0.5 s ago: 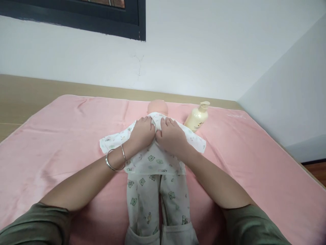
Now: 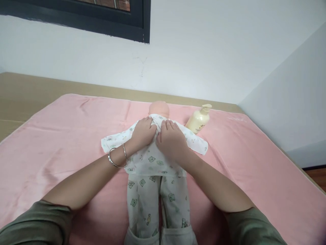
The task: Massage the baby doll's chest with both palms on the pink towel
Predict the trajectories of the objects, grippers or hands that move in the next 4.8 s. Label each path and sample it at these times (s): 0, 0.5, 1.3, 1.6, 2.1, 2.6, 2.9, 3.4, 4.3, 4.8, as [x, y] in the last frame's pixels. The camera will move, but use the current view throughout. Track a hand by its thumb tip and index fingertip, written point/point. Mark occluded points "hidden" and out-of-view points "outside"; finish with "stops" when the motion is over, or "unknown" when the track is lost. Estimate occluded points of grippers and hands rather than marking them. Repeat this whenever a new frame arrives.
left hand: [152, 126]/[155, 128] [153, 125]/[155, 120] [156, 129]/[158, 129] [152, 124]/[154, 126] [152, 123]/[154, 126] [156, 130]/[156, 131] [154, 125]/[154, 129] [156, 125]/[156, 126] [156, 126]/[156, 120] [156, 126]/[156, 120]
right hand: [161, 131]/[163, 120] [162, 126]/[163, 118] [162, 126]/[163, 120] [161, 131]/[159, 121] [159, 133]/[159, 122] [162, 124]/[163, 120] [161, 132]/[160, 126] [163, 127]/[163, 126] [164, 125]/[163, 118] [161, 125]/[162, 117]

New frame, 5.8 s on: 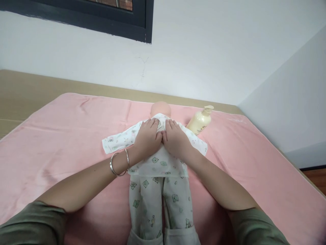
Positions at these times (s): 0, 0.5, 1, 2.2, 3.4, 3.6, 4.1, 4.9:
left hand: [158, 130]/[160, 127] [158, 130]/[159, 126] [156, 126]/[156, 128] [155, 125]/[157, 130] [157, 125]/[157, 126] [157, 125]/[157, 122] [158, 125]/[156, 121] [162, 133]/[160, 124]

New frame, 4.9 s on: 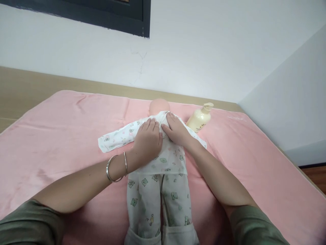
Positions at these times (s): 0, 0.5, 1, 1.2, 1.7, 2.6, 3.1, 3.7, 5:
left hand: [160, 131]/[158, 122] [156, 129]/[159, 126] [156, 126]/[157, 126] [159, 133]/[160, 130] [154, 126]/[156, 129] [155, 124]/[155, 117] [155, 124]/[156, 116] [157, 130]/[159, 121] [156, 129]/[157, 128]

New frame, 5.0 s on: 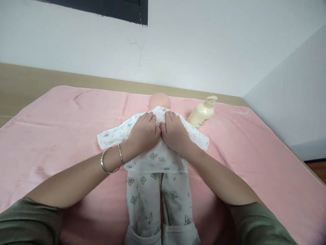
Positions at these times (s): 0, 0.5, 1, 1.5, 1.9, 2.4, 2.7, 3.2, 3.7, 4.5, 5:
left hand: [156, 125]/[157, 123] [157, 126]/[159, 125] [154, 118]/[155, 121] [154, 118]/[155, 114] [154, 118]/[155, 113] [154, 119]/[155, 113] [155, 120]/[155, 114] [159, 127]/[161, 118] [160, 128]/[161, 118] [158, 129]/[161, 117] [154, 121]/[158, 117]
right hand: [162, 123]/[165, 112] [163, 120]/[166, 109] [160, 125]/[161, 114] [161, 123]/[164, 110] [161, 123]/[164, 111] [161, 123]/[162, 113] [162, 121]/[161, 119] [163, 121]/[164, 114] [165, 117]/[163, 118] [163, 119]/[163, 117] [161, 125]/[162, 115]

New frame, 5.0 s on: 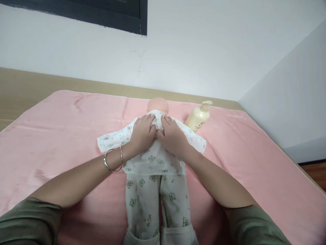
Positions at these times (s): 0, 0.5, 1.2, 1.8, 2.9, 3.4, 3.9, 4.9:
left hand: [153, 124]/[156, 121] [152, 124]/[156, 119] [152, 123]/[155, 117] [152, 123]/[155, 117] [152, 121]/[153, 124] [156, 131]/[159, 127] [156, 129]/[157, 121] [154, 122]/[153, 116]
right hand: [160, 128]/[160, 118] [160, 128]/[161, 116] [161, 124]/[161, 115] [161, 123]/[161, 115] [158, 130]/[161, 119] [161, 124]/[163, 116] [162, 121]/[163, 116] [162, 120]/[162, 118]

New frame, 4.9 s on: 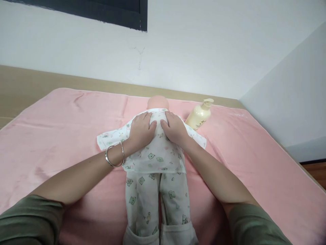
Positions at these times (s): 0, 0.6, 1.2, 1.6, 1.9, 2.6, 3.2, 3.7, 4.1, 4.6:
left hand: [153, 120]/[153, 114] [153, 122]/[154, 119] [157, 126]/[157, 121] [156, 125]/[155, 119] [156, 125]/[156, 120] [156, 125]/[157, 119] [152, 121]/[154, 115] stops
right hand: [162, 119]/[162, 116] [160, 125]/[161, 120] [162, 120]/[162, 120] [161, 121]/[161, 121] [161, 122]/[162, 118] [161, 122]/[162, 116] [164, 118]/[164, 107] [161, 122]/[159, 109] [159, 122]/[157, 112] [160, 124]/[157, 111]

